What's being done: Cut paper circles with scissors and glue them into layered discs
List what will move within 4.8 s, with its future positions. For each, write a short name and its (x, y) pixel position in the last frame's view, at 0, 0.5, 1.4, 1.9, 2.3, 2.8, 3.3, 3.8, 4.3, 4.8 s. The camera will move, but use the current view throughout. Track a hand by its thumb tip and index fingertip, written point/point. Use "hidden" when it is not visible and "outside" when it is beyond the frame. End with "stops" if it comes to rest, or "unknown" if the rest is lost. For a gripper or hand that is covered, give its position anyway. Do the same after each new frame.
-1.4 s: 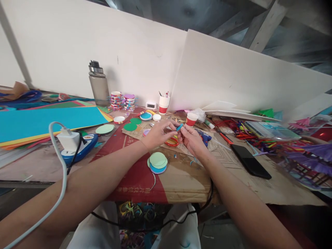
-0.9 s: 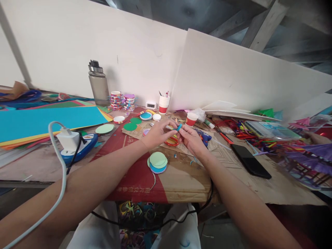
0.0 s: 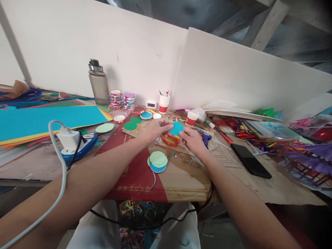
stack of multicolored paper circles: (158, 162) (158, 162) (158, 162) (158, 162) (158, 162) (158, 162) (159, 160) (178, 127) (180, 124) (176, 127)
small bunch of blue paper circles: (176, 129) (173, 132) (156, 122) (161, 129) (163, 131) (157, 120) (146, 114) (159, 120) (161, 120) (162, 121)
left hand: (176, 127)/(172, 128) (178, 128)/(173, 132) (160, 117)/(157, 116) (167, 116)/(167, 126) (167, 114)/(172, 126) (168, 123)/(167, 113) (157, 118)/(152, 106) (174, 126)/(172, 117) (174, 123)/(174, 116) (172, 121)/(174, 120)
right hand: (177, 132)/(181, 139) (176, 132)/(180, 141) (155, 149)/(159, 156) (172, 123)/(172, 133) (172, 129)/(168, 130) (168, 132)/(171, 113) (160, 168)/(156, 156) (175, 126)/(178, 126) (179, 122)/(181, 123) (173, 124)/(175, 126)

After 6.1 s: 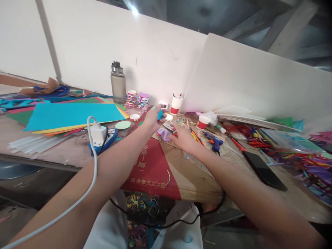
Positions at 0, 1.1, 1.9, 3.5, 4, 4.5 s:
stack of multicolored paper circles: (161, 115) (175, 132) (177, 132) (164, 148) stops
left hand: (162, 105)/(163, 107) (179, 118)/(180, 124) (180, 116)/(183, 124) (203, 155)/(206, 157) (204, 154)/(207, 154) (204, 162)/(207, 165)
right hand: (169, 136)/(169, 126) (177, 127)/(175, 124) (172, 137)/(172, 124) (162, 143)/(161, 137) (171, 140)/(174, 135) (168, 140)/(167, 136)

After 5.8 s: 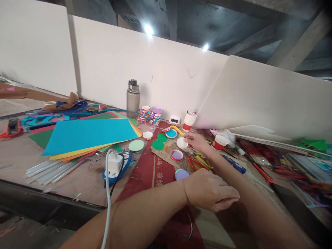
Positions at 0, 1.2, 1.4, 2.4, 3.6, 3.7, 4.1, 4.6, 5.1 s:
blue and white layered disc: (171, 133) (171, 133) (171, 133) (171, 137) hidden hidden hidden (181, 140) (190, 139)
white and red paper cup bottom: (182, 143) (178, 154) stops
purple disc with red rim: (177, 155) (167, 132) (166, 129) (162, 139) stops
left hand: (237, 204)/(234, 199) (235, 196)/(234, 191) (233, 193)/(230, 188) (231, 189)/(228, 186) unknown

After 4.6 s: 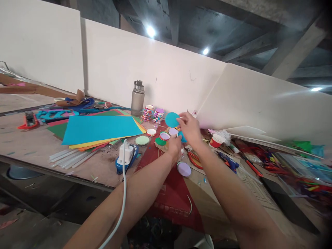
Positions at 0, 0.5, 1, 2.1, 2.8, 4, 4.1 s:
blue and white layered disc: (182, 136) (192, 136) (193, 135) (191, 138) (192, 138) (173, 127) (175, 128)
left hand: (184, 132)/(184, 132) (189, 131)/(190, 133) (193, 135)/(191, 134) (188, 127)/(195, 133) (197, 136)/(193, 135) (171, 124)/(170, 124) (173, 125)/(172, 125)
right hand: (177, 118)/(176, 117) (196, 135)/(196, 135) (195, 136)/(196, 135) (193, 137)/(195, 136) (196, 137)/(195, 136) (186, 184)/(174, 161) (185, 182)/(175, 164)

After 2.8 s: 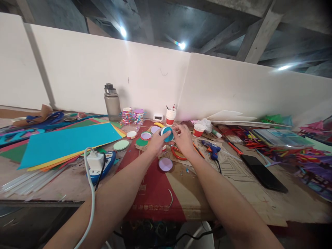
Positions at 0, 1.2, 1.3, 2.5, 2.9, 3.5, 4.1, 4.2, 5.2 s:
blue and white layered disc: (167, 134) (148, 126) (151, 127) (157, 129) (158, 129) (150, 128) (149, 128) (151, 128) (157, 131)
left hand: (172, 130)/(170, 130) (148, 124)/(147, 124) (151, 124)/(149, 125) (159, 126)/(156, 127) (161, 127)/(158, 128) (151, 127)/(148, 127) (148, 126)/(147, 127) (150, 126)/(148, 127) (157, 129)/(153, 126)
right hand: (174, 131)/(173, 131) (169, 181)/(156, 161) (169, 178)/(158, 163) (163, 172)/(160, 160) (161, 172)/(156, 159) (162, 173)/(160, 159) (162, 172)/(160, 159) (163, 170)/(159, 156) (165, 143)/(165, 141)

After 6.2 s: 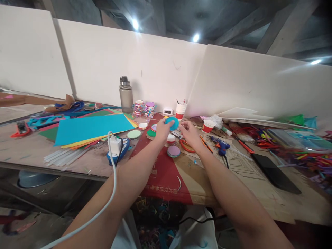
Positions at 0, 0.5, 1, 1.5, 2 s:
blue and white layered disc: (172, 124) (173, 125) (166, 138) (161, 148) (161, 148)
left hand: (174, 122)/(171, 121) (176, 122)/(173, 121) (161, 113)/(161, 113) (164, 116)/(165, 116) (197, 134)/(196, 138)
right hand: (179, 126)/(180, 126) (178, 126)/(179, 125) (171, 136)/(171, 131) (172, 133)/(171, 134) (156, 132)/(155, 129)

